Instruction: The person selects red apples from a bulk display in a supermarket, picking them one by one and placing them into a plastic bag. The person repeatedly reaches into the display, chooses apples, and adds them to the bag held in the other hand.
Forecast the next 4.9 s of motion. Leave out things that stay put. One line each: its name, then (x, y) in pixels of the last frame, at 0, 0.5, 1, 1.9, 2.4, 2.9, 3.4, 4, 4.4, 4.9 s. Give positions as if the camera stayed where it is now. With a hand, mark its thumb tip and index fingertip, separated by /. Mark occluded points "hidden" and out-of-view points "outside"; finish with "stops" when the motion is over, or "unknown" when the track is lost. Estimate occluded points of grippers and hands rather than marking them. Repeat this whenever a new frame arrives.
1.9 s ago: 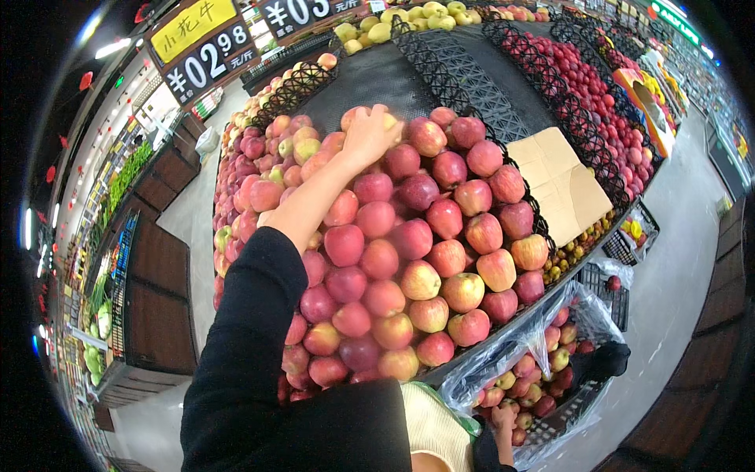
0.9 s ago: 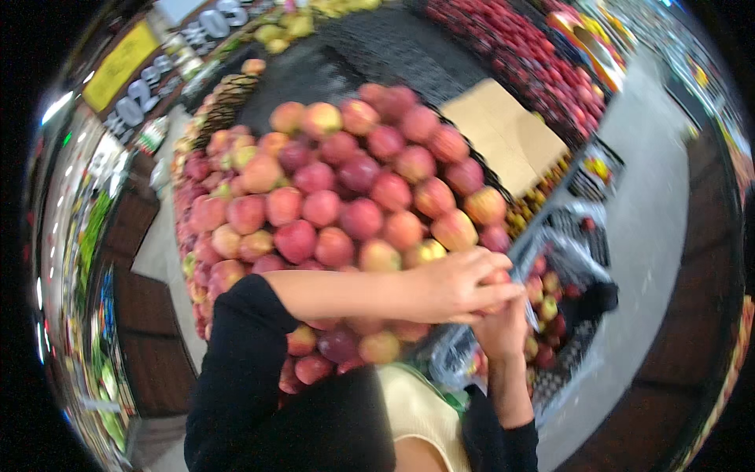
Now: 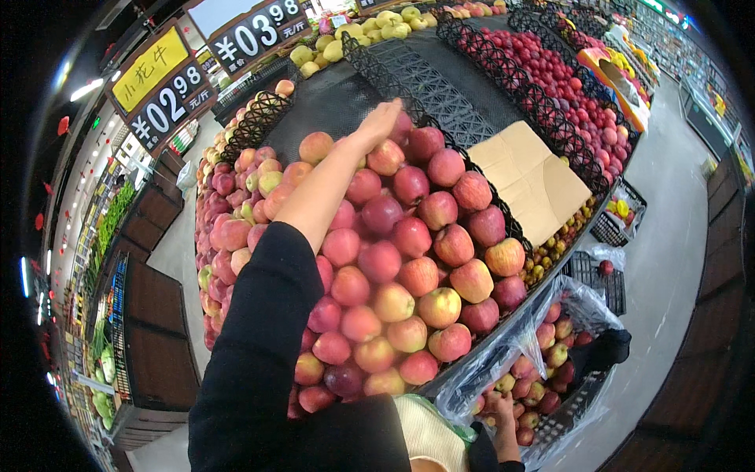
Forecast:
pink-yellow apple: hidden (522, 375) (479, 229) (377, 118) (383, 115) stops
yellow-green blushed apple: hidden hidden hidden hidden (537, 354) (412, 126) (363, 117) (342, 103) (329, 106) (352, 119)
left hand: (396, 98)/(395, 106) (474, 226)/(484, 204) (491, 257)/(490, 221) (368, 102)/(359, 98) (482, 376)/(533, 368) (427, 127)/(409, 99) (371, 98)/(348, 110) (346, 101)/(348, 95) (330, 101)/(329, 98) (385, 129)/(385, 107)
right hand: (492, 393)/(494, 390) (528, 384)/(539, 367) (542, 342)/(540, 328) (477, 399)/(477, 399) (564, 356)/(544, 334) (531, 366)/(533, 364) (479, 400)/(485, 400) (466, 394)/(472, 404) (504, 388)/(501, 396) (509, 378)/(502, 372)

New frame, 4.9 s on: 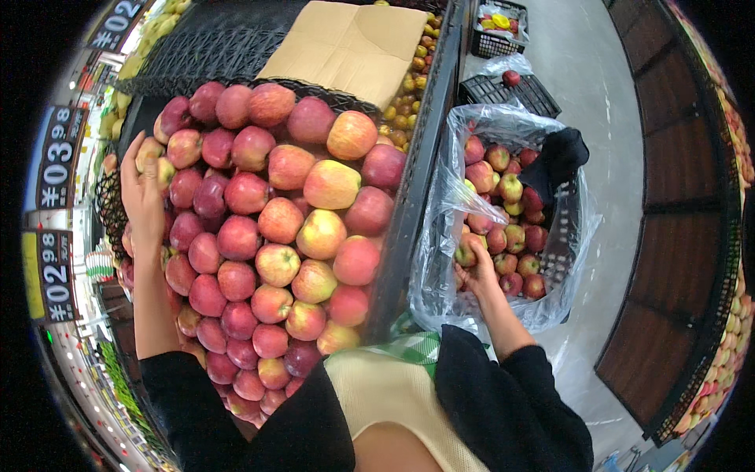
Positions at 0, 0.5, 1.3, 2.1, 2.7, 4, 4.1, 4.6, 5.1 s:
red apple: (470, 250) (383, 262) (149, 273) hidden hidden hidden hidden hidden hidden
red apple: hidden hidden hidden hidden (506, 212) (137, 212) stops
pink-red apple: hidden hidden hidden hidden hidden hidden hidden (464, 210) (158, 141)
left hand: (149, 154)/(143, 135) (394, 310)/(362, 240) (139, 256)/(141, 250) (112, 298)/(119, 285) (300, 314)/(299, 291) (132, 201)/(117, 196) (164, 196)/(153, 180) (372, 258)/(369, 211) (174, 148)/(148, 130)
right hand: (472, 242)/(464, 240) (389, 274)/(400, 214) (494, 224)/(500, 206) (487, 234)/(499, 220) (491, 208)/(509, 200) (490, 246)/(495, 224) (491, 240)/(480, 224) (453, 233)/(477, 182) (447, 223)/(453, 182)

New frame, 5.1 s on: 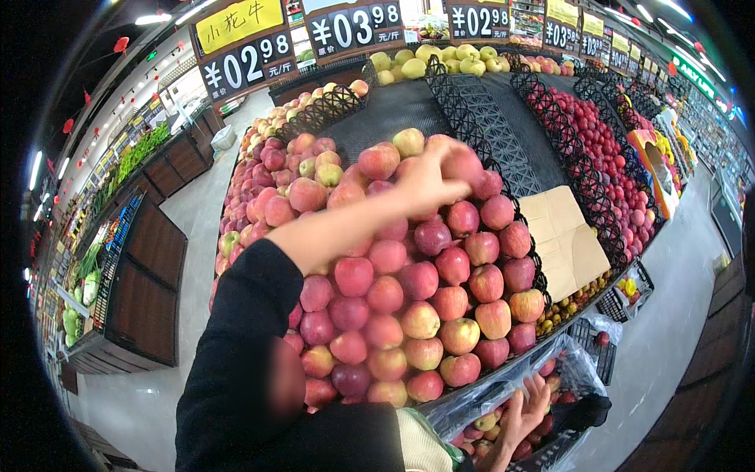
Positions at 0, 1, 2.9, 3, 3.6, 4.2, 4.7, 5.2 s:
red streaked apple: hidden (506, 438) (439, 146) (437, 148) stops
pink-red apple: hidden hidden hidden hidden hidden (492, 313) (402, 135) (398, 150)
left hand: (464, 188)/(462, 151) (326, 136)/(341, 122) (429, 163)/(451, 136) (428, 165)/(452, 142) (456, 184)/(466, 158) (504, 321)/(505, 299) (423, 142)/(407, 124) (413, 143)/(401, 142)
right hand: (517, 394)/(541, 377) (495, 444)/(507, 440) (516, 440)/(534, 437) (507, 443)/(525, 442) (527, 428)/(530, 426) (470, 366)/(514, 348) (477, 352)/(499, 341) (508, 250)/(523, 235)

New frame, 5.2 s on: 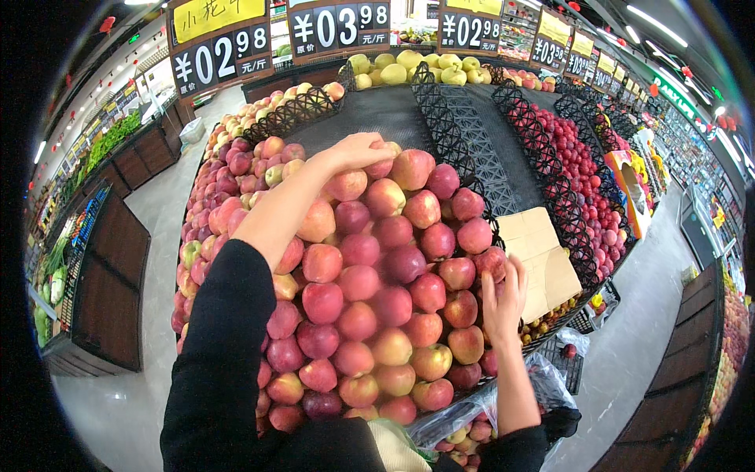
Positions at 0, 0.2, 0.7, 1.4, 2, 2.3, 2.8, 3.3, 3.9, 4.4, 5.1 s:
deep red apple: hidden hidden hidden hidden hidden (507, 433) (505, 433) (411, 443) (225, 174) (260, 184) hidden
left hand: (393, 155)/(379, 152) (396, 152)/(382, 152) (384, 154)/(380, 150) (372, 145)/(368, 150) (341, 149)/(337, 128) (339, 198)/(338, 170) (336, 432)/(339, 412) (404, 471)/(430, 431) (237, 181)/(231, 166) (251, 185)/(252, 184) (283, 317)/(296, 300)
right hand: (487, 275)/(503, 260) (498, 198)/(514, 188) (471, 176)/(468, 191) (492, 177)/(491, 190) (506, 456)/(503, 455) (500, 431)/(497, 434) (518, 424)/(511, 420) (397, 456)/(438, 407) (420, 428)/(443, 402) (444, 458)/(451, 450) (450, 453)/(458, 451)

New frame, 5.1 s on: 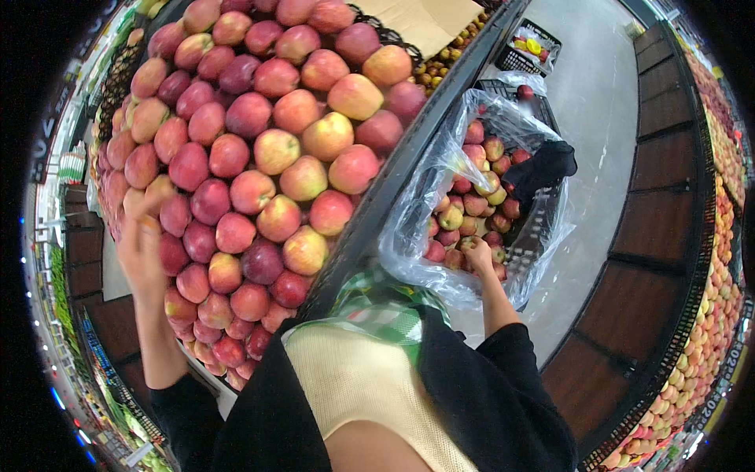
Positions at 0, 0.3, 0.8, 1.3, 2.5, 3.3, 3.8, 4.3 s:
yellow apple with red blush: hidden hidden (430, 253) (417, 279) (418, 287) (416, 261) (407, 303) (383, 413)
red apple with yellow patch: hidden hidden hidden hidden (436, 260) (413, 224) (397, 262) (352, 395)
red-green apple: hidden hidden hidden hidden (479, 185) (454, 233) (433, 267) (383, 388)
pink apple with green patch: hidden hidden hidden hidden hidden (491, 152) (496, 180) (502, 220)
left hand: (150, 217)/(155, 196) (358, 260)/(363, 243) (408, 229)/(426, 240) (414, 254)/(430, 262) (412, 244)/(443, 250) (368, 215)/(429, 205) (360, 263)/(405, 242) (325, 403)/(350, 377)
right hand: (461, 244)/(469, 237) (432, 220)/(443, 206) (441, 251)/(437, 234) (480, 279)/(482, 268) (472, 186)/(482, 174) (465, 155)/(479, 145) (483, 151)/(480, 146) (520, 208)/(498, 202)

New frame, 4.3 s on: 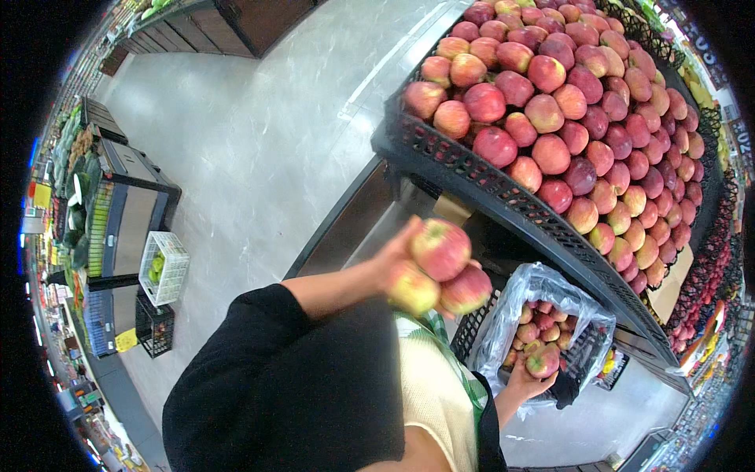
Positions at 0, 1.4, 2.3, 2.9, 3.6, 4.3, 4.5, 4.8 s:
yellow apple with red blush: (412, 288) (175, 375) (170, 284) (199, 153) (299, 7) outside outside outside
red apple with yellow patch: (440, 249) (157, 361) (158, 259) (195, 126) outside outside outside outside
red-green apple: (465, 289) (174, 346) (184, 256) (226, 124) outside outside outside outside
pink apple with green patch: (541, 360) (249, 313) (297, 296) (316, 158) outside outside outside outside
left hand: (416, 212)/(471, 249) (160, 362)/(154, 349) (147, 258)/(162, 244) (183, 123)/(203, 117) outside outside outside outside
right hand: (558, 372)/(552, 354) (249, 294)/(248, 291) (328, 280)/(318, 275) (351, 154)/(333, 151) outside (614, 20)/(627, 41) (605, 17)/(620, 30) outside

